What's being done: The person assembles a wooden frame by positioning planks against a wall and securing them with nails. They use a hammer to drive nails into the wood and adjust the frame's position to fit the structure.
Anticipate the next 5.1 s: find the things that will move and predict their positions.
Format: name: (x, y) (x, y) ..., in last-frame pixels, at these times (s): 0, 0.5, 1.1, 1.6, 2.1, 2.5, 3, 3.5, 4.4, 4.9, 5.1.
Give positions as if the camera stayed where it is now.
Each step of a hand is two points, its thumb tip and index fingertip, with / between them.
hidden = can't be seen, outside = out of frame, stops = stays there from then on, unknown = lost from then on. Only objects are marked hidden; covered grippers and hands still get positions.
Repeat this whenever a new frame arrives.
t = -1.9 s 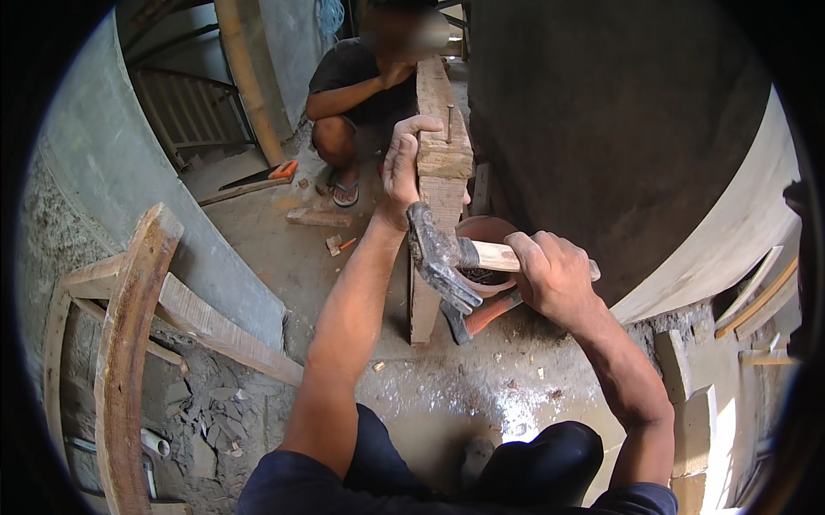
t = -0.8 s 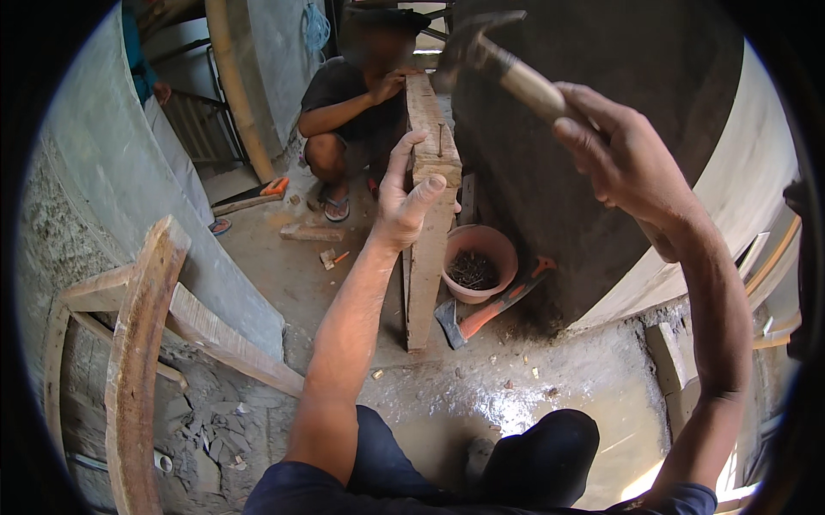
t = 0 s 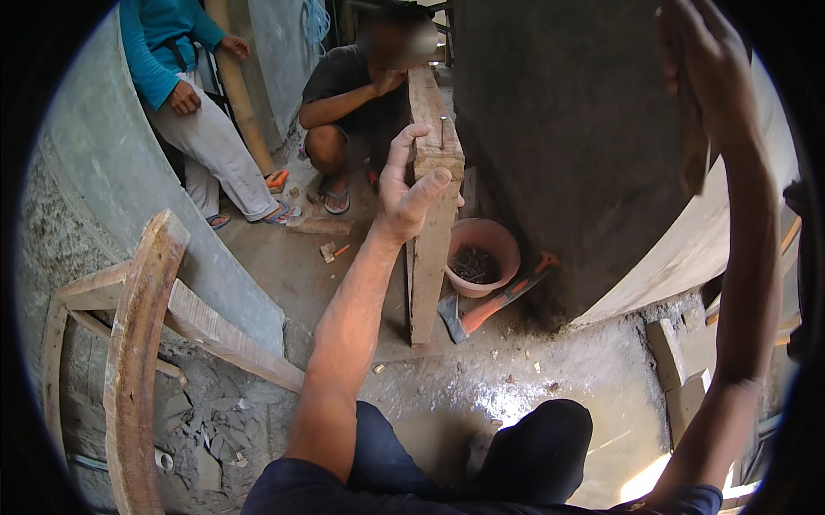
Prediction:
claw hammer with wooden handle: (691, 116) (683, 105) (549, 63) (526, 136) (532, 130) (508, 141) (520, 138) (543, 102) (474, 286) stops
rectangular wooden frame: (436, 203) (436, 203) (439, 200) (435, 207) (434, 206) (435, 215) (436, 217) (436, 216) (420, 223) (412, 227) (411, 237)
left hand: (446, 175)/(431, 128) (440, 173)/(424, 126) (445, 181)/(428, 133) (442, 183)/(425, 134) (445, 189)/(411, 121) (451, 194)/(412, 123) (461, 202)/(415, 123) (459, 204)/(411, 123) (387, 168)/(410, 170) (361, 171)/(386, 174) (357, 181)/(386, 183)
right hand: (647, 5)/outside outside (583, 70)/(567, 69) (572, 140)/(565, 117) (580, 141)/(568, 107) (620, 106)/(602, 76) (557, 125)/(543, 88) (553, 147)/(551, 121) (462, 264)/(465, 270) stops

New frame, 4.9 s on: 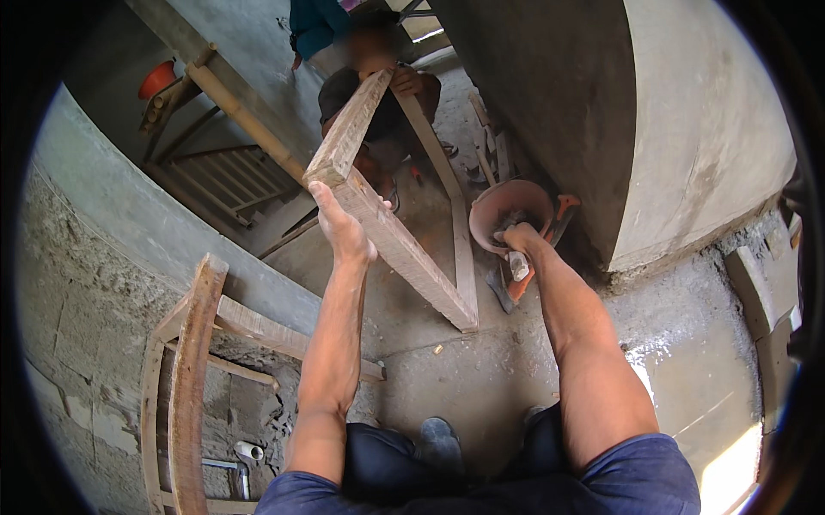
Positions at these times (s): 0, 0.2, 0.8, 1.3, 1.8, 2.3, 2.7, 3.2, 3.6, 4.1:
claw hammer with wooden handle: (514, 252) (517, 255) (483, 280) (470, 292) (496, 287) (490, 289) (499, 284) (488, 283) (481, 283) (286, 135)
left hand: (307, 187)/(351, 176) (308, 195)/(352, 183) (337, 232)/(390, 194) (354, 225)/(401, 207) (349, 227)/(400, 212) (352, 230)/(401, 216) (352, 229)/(402, 217) (349, 231)/(399, 219) (348, 231)/(402, 220) (363, 228)/(405, 219)
right hand: (494, 235)/(506, 237) (495, 234)/(506, 240) (510, 248)/(516, 246) (511, 253)/(514, 252) (512, 254)/(517, 250) (513, 254)/(518, 250) (513, 254)/(519, 252) (512, 254)/(520, 250) (511, 248)/(518, 247) (505, 234)/(506, 243)

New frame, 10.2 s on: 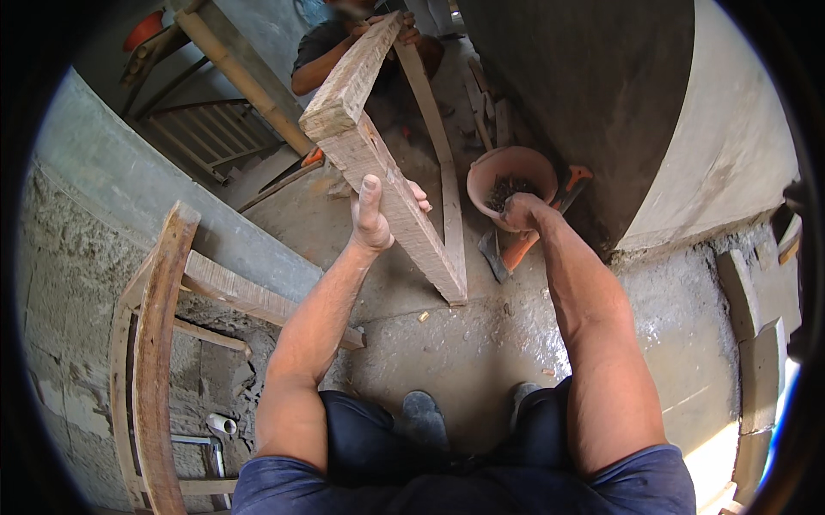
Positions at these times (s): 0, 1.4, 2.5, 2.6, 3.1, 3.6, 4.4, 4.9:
rectangular wooden frame: (376, 165) (369, 167) (350, 116) (351, 113) (367, 71) (369, 63) (363, 69) (363, 70)
left hand: (360, 180)/(407, 180) (353, 184)/(407, 184) (271, 82)/(362, 54) (271, 84)/(361, 54) (285, 85)/(367, 52) (290, 81)/(366, 53) (284, 82)/(362, 59) (293, 77)/(361, 57)
right hand: (508, 218)/(510, 222) (506, 217)/(507, 224) (389, 50)/(389, 41) (384, 46)/(383, 36) (369, 50)/(366, 47) stops

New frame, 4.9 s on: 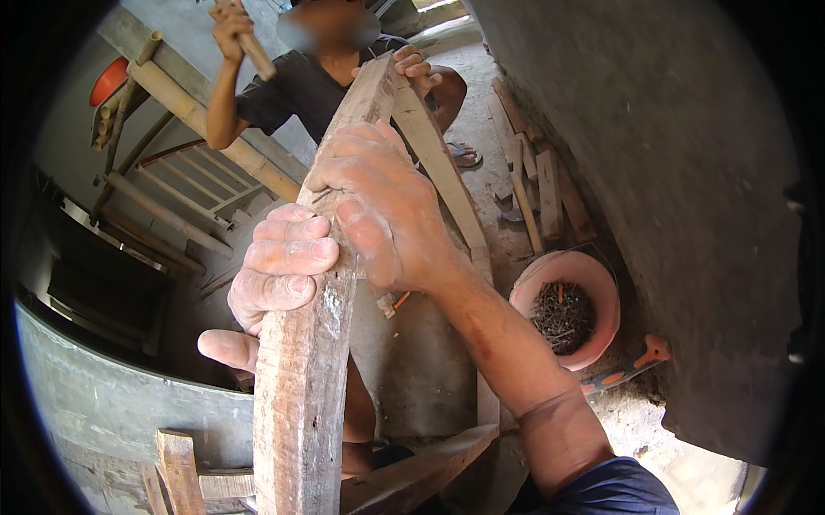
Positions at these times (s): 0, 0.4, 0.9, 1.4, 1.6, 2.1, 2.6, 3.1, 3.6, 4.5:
rectangular wooden frame: (329, 290) (327, 291) (317, 295) (314, 296) (314, 298) (312, 307) (311, 319) (314, 325) (337, 301) (404, 298)
left hand: (203, 359)/(312, 292) (199, 352)/(309, 294) (204, 345)/(305, 294) (205, 333)/(302, 293) (209, 333)/(300, 293) (218, 321)/(297, 291) (226, 322)/(293, 299) (231, 317)/(297, 294) (361, 255)/(308, 164) (413, 294)/(361, 273)
right hand: (340, 211)/(328, 186) (337, 212)/(329, 191) (337, 211)/(323, 187) (335, 208)/(322, 187) (334, 208)/(321, 188) (331, 205)/(316, 192) (330, 207)/(316, 196) (336, 204)/(321, 195) (346, 157)/(351, 182) unknown

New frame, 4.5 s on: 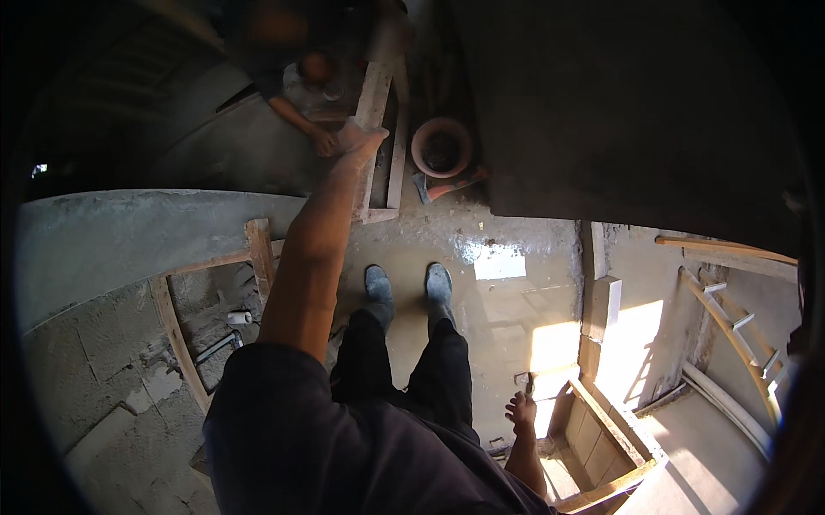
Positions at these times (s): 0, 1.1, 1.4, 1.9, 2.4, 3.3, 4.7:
rectangular wooden frame: (379, 135) (250, 372) (244, 440) (245, 426) (239, 362) (245, 334) (253, 335)
left hand: (385, 134)/(359, 125) (264, 505)/(220, 457) outside (272, 508)/(268, 495) (264, 430)/(270, 429) (267, 403)/(272, 407) (323, 413)/(334, 417)
right hand: (518, 393)/(514, 395) (430, 268)/(440, 251) (390, 302)/(393, 271) (290, 295)/(301, 267) (234, 251)/(243, 221) (248, 237)/(252, 217) (244, 257)/(247, 232)

